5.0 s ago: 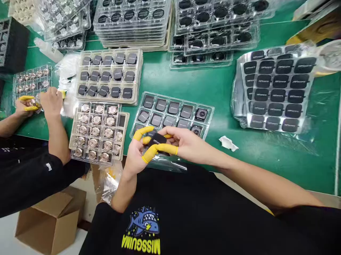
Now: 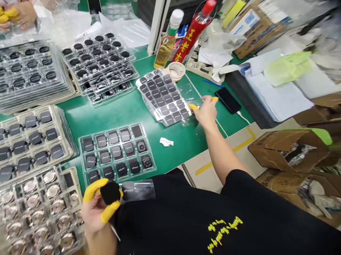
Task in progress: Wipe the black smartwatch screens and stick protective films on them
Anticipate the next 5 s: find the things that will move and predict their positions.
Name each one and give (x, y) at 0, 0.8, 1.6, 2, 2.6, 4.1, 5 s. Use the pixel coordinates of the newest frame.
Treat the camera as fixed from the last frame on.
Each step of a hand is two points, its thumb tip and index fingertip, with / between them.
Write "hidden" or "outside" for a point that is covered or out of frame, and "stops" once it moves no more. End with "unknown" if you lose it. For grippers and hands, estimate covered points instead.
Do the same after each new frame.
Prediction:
black square smartwatch: (110, 192) (115, 187) (108, 189) (108, 193) (107, 193) (99, 199) (101, 192)
small white wiping cloth: (167, 142) (138, 168) (115, 173) (98, 197) (100, 188) (117, 190) (105, 172)
clear plastic backing strip: (137, 191) (132, 186) (121, 194) (123, 205) (122, 197) (113, 196) (119, 187)
left hand: (118, 202)/(105, 183) (124, 199)/(112, 176) (117, 203)/(107, 177) (122, 203)/(109, 177) (115, 207)/(105, 178) (110, 210)/(93, 188) (111, 201)/(96, 180)
right hand: (193, 106)/(199, 100) (143, 166)/(140, 164) (120, 172)/(115, 174) (107, 191)/(105, 193) (106, 181)/(101, 186) (123, 183)/(120, 189) (109, 169)/(109, 170)

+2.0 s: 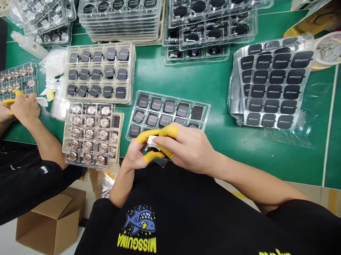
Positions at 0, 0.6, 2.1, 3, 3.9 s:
black square smartwatch: (155, 145) (156, 144) (149, 144) stops
small white wiping cloth: (152, 142) (160, 135) (172, 146) (163, 126) (159, 126)
clear plastic backing strip: (163, 161) (167, 156) (161, 150) (165, 146) (164, 147)
left hand: (162, 160)/(158, 133) (158, 158)/(156, 131) (152, 158)/(147, 133) (153, 152)/(146, 129) (153, 156)/(145, 131)
right hand: (161, 142)/(154, 143) (164, 133)/(158, 135) (180, 145)/(171, 148) (167, 126)/(164, 127) (163, 128)/(159, 128)

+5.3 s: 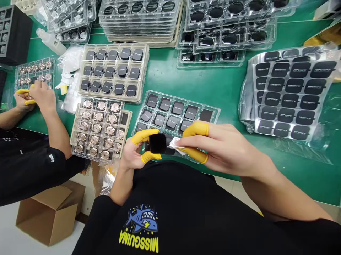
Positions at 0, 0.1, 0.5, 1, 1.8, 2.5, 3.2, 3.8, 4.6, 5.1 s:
small white wiping cloth: (176, 145) (176, 145) (165, 151) (166, 128) (163, 130) (166, 144) (169, 132) (149, 142) (183, 134) (184, 138)
clear plastic backing strip: (169, 151) (169, 152) (166, 155) (162, 158) (164, 158) (164, 160) (163, 156) (163, 161) (170, 155) (172, 157)
right hand: (180, 146)/(174, 145) (180, 147)/(173, 145) (174, 152)/(163, 150) (174, 128)/(171, 131) (171, 129)/(168, 132) (171, 142)/(165, 141) (172, 131)/(168, 129) (156, 140)/(152, 143) (184, 133)/(181, 135) (186, 136)/(182, 137)

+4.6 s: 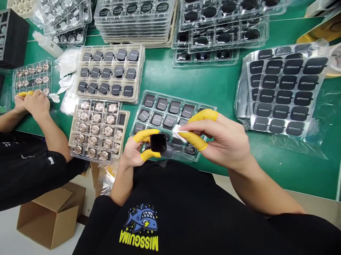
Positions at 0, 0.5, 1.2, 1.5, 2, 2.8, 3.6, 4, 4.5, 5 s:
black square smartwatch: (158, 142) (159, 143) (179, 173) (172, 169) (168, 161) (162, 150) (162, 148) (163, 148) stops
small white wiping cloth: (178, 132) (178, 136) (222, 141) (240, 143) stops
clear plastic backing strip: (167, 154) (169, 156) (188, 164) (179, 159) (171, 159) (167, 169) stops
black protective film with white logo: hidden hidden (187, 160) (181, 155) (178, 154) (171, 151) (168, 149) stops
left hand: (160, 157)/(157, 132) (160, 159)/(158, 132) (167, 193)/(169, 161) (163, 191)/(161, 157) unknown
right hand: (180, 132)/(176, 134) (181, 135)/(178, 136) (220, 148)/(222, 138) (173, 158)/(170, 154) (178, 154)/(169, 160) (170, 144)/(173, 150) (165, 144)/(169, 148) (167, 143)/(167, 147) stops

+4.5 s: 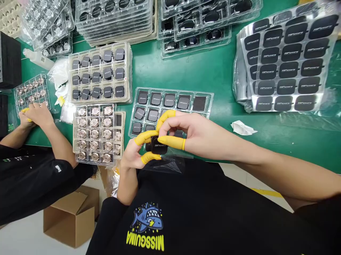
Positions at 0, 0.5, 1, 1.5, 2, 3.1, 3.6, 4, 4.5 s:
black square smartwatch: (157, 145) (157, 144) (157, 139) (158, 143) (156, 141) (199, 101) stops
black square smartwatch: (196, 121) (196, 121) (196, 121) (196, 121) (196, 121) (196, 121) (197, 120) (188, 125) (160, 136)
clear plastic backing strip: (166, 165) (166, 165) (166, 165) (166, 166) (165, 164) (157, 153) (164, 156) (163, 161) (165, 167)
black protective film with white logo: (159, 145) (159, 145) (158, 139) (158, 143) (156, 141) (199, 101) stops
left hand: (160, 161)/(156, 135) (157, 159)/(156, 133) (159, 151)/(158, 130) (160, 158)/(156, 132) (159, 156)/(154, 131) (143, 145)/(137, 126) (153, 144)/(150, 124) (157, 148)/(158, 132) (156, 147)/(157, 154)
right hand: (160, 140)/(160, 143) (160, 139)/(160, 142) (157, 149)/(158, 135) (147, 142)/(158, 141) (153, 142)/(156, 141) (201, 106)/(203, 103) (191, 125)/(195, 120) (175, 129)/(179, 123) (159, 136)/(160, 135)

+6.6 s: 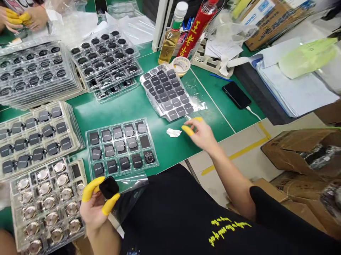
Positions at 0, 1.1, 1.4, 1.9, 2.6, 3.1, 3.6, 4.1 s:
black square smartwatch: (109, 188) (120, 183) (120, 183) (114, 184) (109, 187) (112, 189) (116, 185) (114, 188)
small white wiping cloth: (174, 132) (116, 193) (110, 184) (108, 179) (123, 173) (110, 191) (107, 182) (108, 202)
clear plastic backing strip: (131, 193) (127, 210) (128, 207) (128, 190) (129, 186) (127, 194) (125, 205) (121, 209)
left hand: (118, 194)/(102, 180) (128, 190)/(120, 172) (128, 193)/(119, 172) (121, 197)/(113, 172) (118, 199)/(108, 174) (120, 204)/(112, 175) (122, 199)/(114, 174) (122, 199)/(111, 175)
right hand: (185, 124)/(184, 121) (125, 188)/(119, 193) (119, 178)/(113, 180) (118, 175)/(111, 181) (129, 170)/(126, 176) (119, 186)/(111, 194) (115, 174)/(111, 181) (120, 192)/(111, 200)

